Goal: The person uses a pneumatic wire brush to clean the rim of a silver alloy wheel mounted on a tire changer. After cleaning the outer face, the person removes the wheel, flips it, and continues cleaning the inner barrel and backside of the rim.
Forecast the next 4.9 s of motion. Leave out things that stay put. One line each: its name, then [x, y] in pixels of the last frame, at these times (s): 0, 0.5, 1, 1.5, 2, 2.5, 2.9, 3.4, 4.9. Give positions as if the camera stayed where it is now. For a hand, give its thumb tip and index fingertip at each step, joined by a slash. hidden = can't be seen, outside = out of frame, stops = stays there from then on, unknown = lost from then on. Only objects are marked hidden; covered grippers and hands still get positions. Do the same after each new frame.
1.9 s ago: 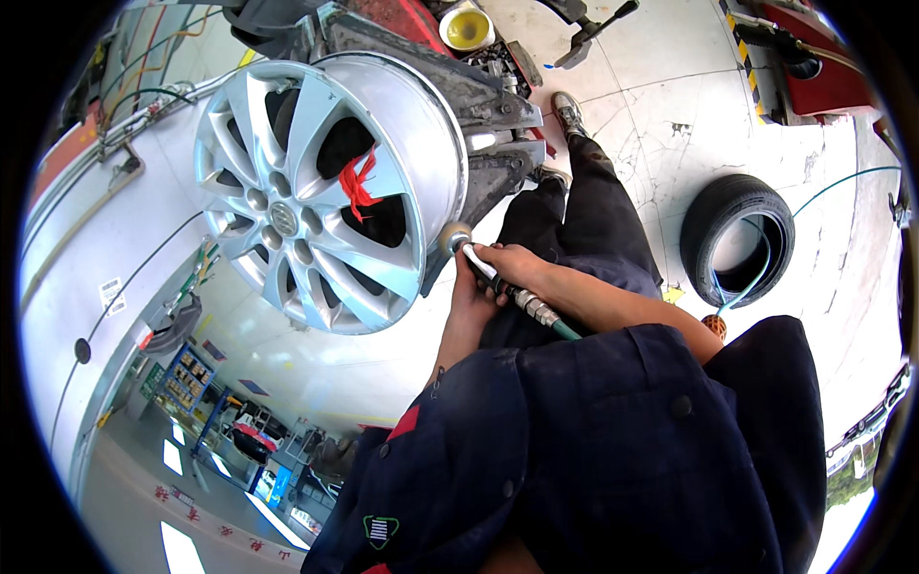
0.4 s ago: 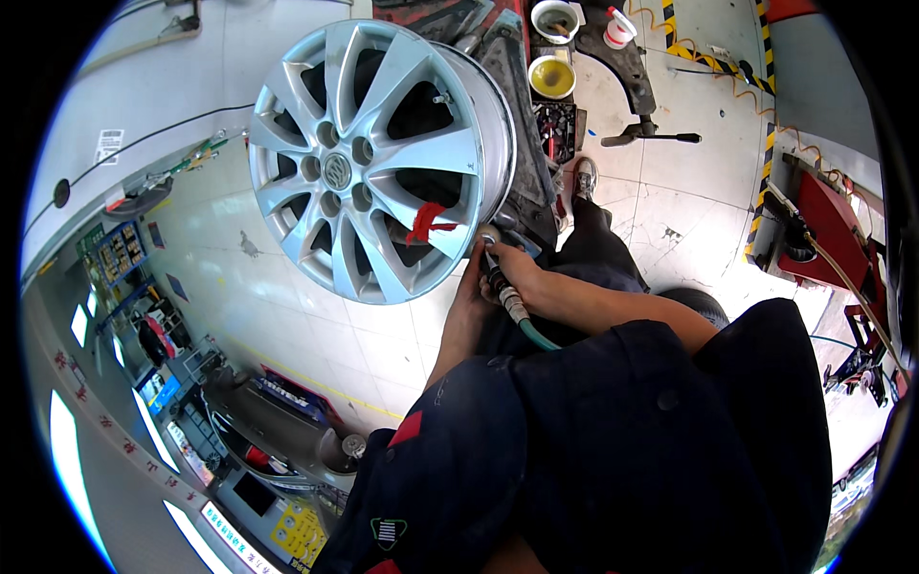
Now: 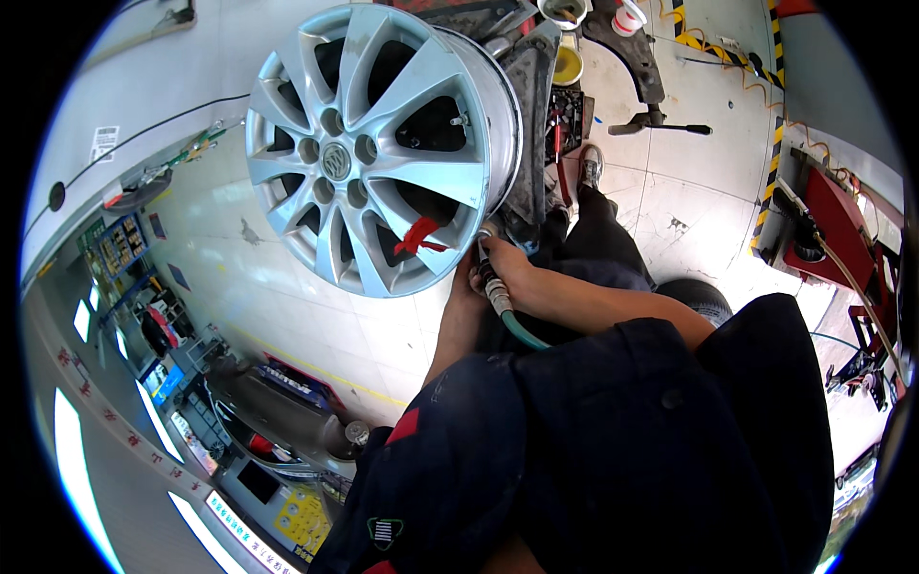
pneumatic wire brush with green air hose: [488, 271] [469, 279] [467, 274] [473, 264] [451, 272] [486, 284] [486, 284] [503, 270] [525, 244]
left hand: [476, 237]/[489, 236] [454, 258]/[474, 256] [452, 255]/[474, 255] [466, 220]/[489, 225] [453, 239]/[478, 245] [464, 248]/[489, 259] [463, 248]/[490, 260] [481, 239]/[506, 251] [500, 217]/[517, 227]
right hand: [487, 235]/[480, 247] [471, 244]/[461, 255] [472, 245]/[460, 256] [483, 236]/[470, 243] [463, 243]/[451, 252] [481, 256]/[479, 280] [482, 256]/[479, 278] [504, 245]/[498, 269] [521, 218]/[513, 235]

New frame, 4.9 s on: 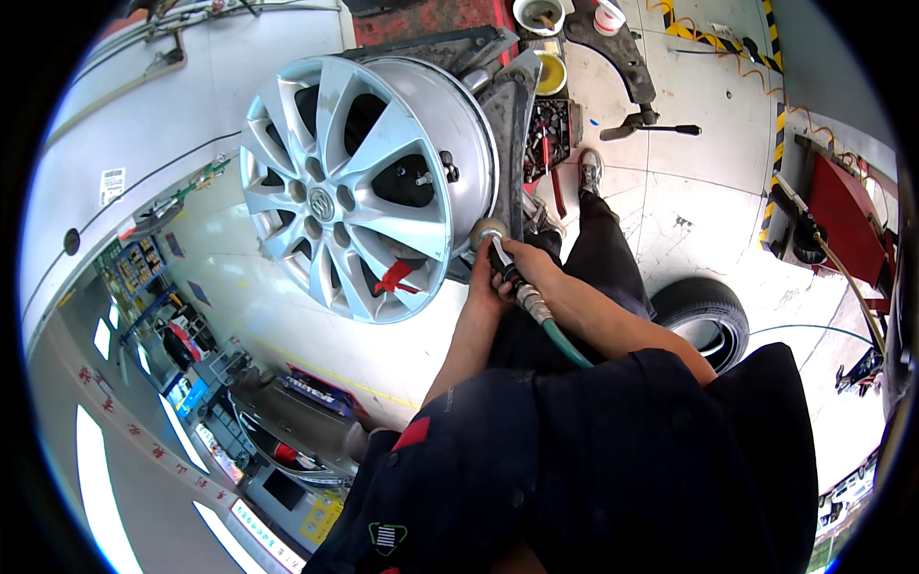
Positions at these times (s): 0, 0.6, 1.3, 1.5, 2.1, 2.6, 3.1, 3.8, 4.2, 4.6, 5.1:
pneumatic wire brush with green air hose: [507, 264] [459, 277] [470, 280] [480, 278] [478, 297] [476, 268] [466, 277] [495, 263] [510, 246] [511, 255] [512, 257]
right hand: [500, 240]/[493, 258] [471, 243]/[459, 255] [473, 254]/[462, 263] [479, 253]/[471, 264] [467, 264]/[462, 285] [470, 248]/[460, 260] [462, 253]/[455, 264] [492, 236]/[480, 248] [498, 220]/[489, 234] [495, 227]/[491, 242] [495, 229]/[490, 244]

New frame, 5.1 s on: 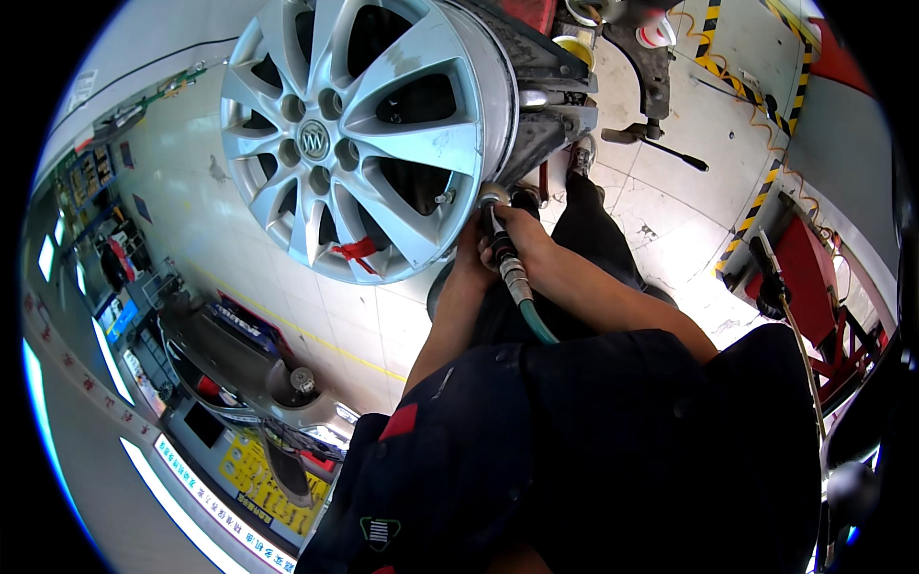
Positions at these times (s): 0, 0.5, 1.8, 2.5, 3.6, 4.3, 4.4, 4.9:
pneumatic wire brush with green air hose: [501, 240] [513, 253] [518, 250] [526, 239] [512, 251] [479, 265] [478, 267] [497, 265]
left hand: [472, 213]/[489, 215] [483, 214]/[501, 223] [487, 212]/[505, 221] [497, 200]/[515, 211] [480, 213]/[500, 220] [453, 230]/[474, 233] [451, 231]/[472, 233] [464, 229]/[483, 232]
right hand: [494, 209]/[485, 223] [494, 218]/[489, 234] [503, 216]/[498, 234] [515, 204]/[509, 221] [499, 218]/[493, 237] [464, 236]/[464, 257] [461, 239]/[462, 259] [477, 236]/[476, 254]

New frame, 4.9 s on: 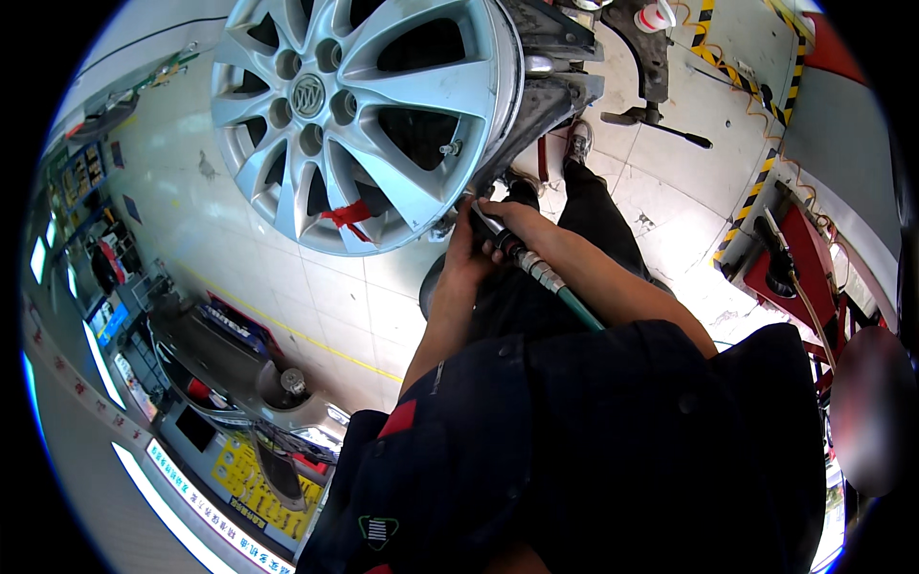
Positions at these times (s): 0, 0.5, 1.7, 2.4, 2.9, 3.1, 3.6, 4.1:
pneumatic wire brush with green air hose: [501, 237] [499, 239] [481, 220] [510, 209] [505, 214] [495, 226] [513, 224] [518, 220]
left hand: [465, 199]/[485, 204] [460, 199]/[484, 205] [458, 188]/[480, 189] [481, 175]/[501, 182] [474, 183]/[499, 191] [459, 197]/[483, 203] [483, 190]/[500, 200] [485, 186]/[507, 196]
right hand: [480, 204]/[478, 224] [479, 205]/[477, 229] [478, 191]/[471, 208] [504, 176]/[493, 192] [497, 180]/[488, 201] [481, 196]/[476, 215] [496, 193]/[492, 214] [504, 190]/[499, 210]

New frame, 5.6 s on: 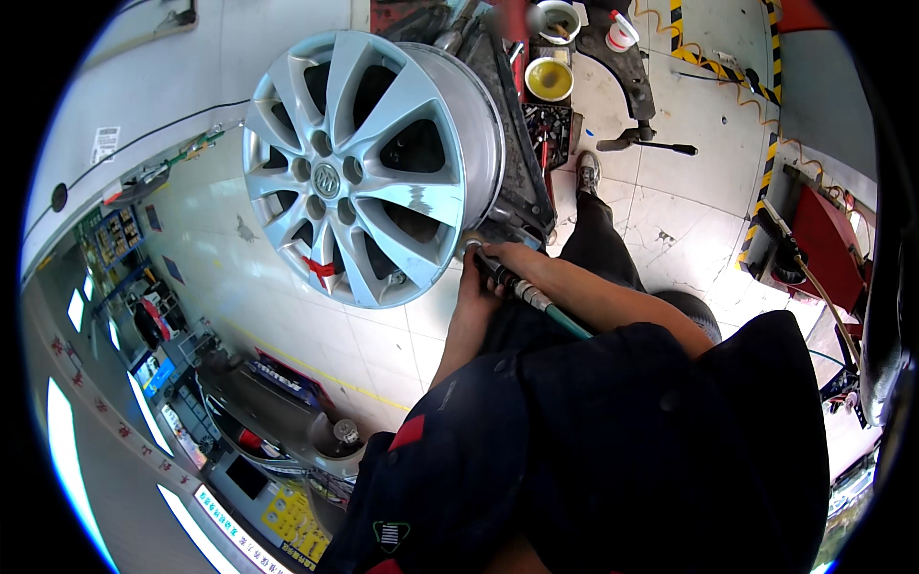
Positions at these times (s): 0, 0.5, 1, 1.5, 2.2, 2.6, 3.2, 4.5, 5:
pneumatic wire brush with green air hose: [497, 271] [478, 276] [504, 271] [515, 251] [485, 269] [473, 269] [522, 249] [520, 255] [512, 271]
left hand: [469, 245]/[489, 247] [464, 248]/[479, 252] [474, 244]/[497, 246] [486, 223]/[506, 226] [463, 240]/[481, 240] [453, 243]/[472, 242] [490, 225]/[517, 228] [486, 227]/[509, 231] [482, 240]/[504, 244]
right hand: [482, 245]/[481, 263] [474, 249]/[468, 265] [487, 245]/[488, 263] [504, 224]/[498, 237] [476, 238]/[472, 251] [474, 233]/[465, 246] [503, 224]/[504, 241] [506, 225]/[502, 243] [496, 244]/[495, 261]

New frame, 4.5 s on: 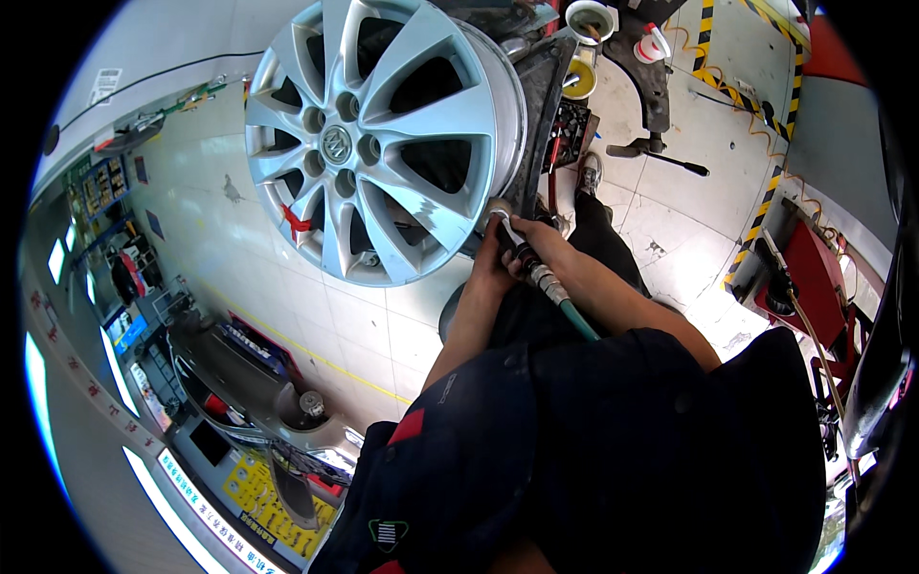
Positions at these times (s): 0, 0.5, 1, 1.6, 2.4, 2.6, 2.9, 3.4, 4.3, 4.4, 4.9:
pneumatic wire brush with green air hose: [521, 250] [510, 264] [509, 267] [503, 269] [519, 245] [519, 249] [517, 255] [539, 234] [515, 267] [528, 258] [527, 262]
left hand: [489, 216]/[512, 223] [482, 228]/[504, 236] [480, 231]/[504, 240] [477, 233]/[507, 240] [495, 212]/[517, 221] [494, 214]/[516, 223] [489, 221]/[511, 227] [511, 198]/[533, 208] [483, 229]/[508, 242] [496, 223]/[517, 236] [497, 227]/[523, 235]
right hand: [512, 217]/[506, 234] [499, 235]/[496, 252] [495, 237]/[496, 260] [488, 242]/[491, 260] [512, 219]/[509, 239] [508, 221]/[505, 241] [500, 228]/[500, 247] [525, 208]/[521, 225] [499, 238]/[497, 258] [513, 230]/[509, 249] [512, 233]/[512, 256]

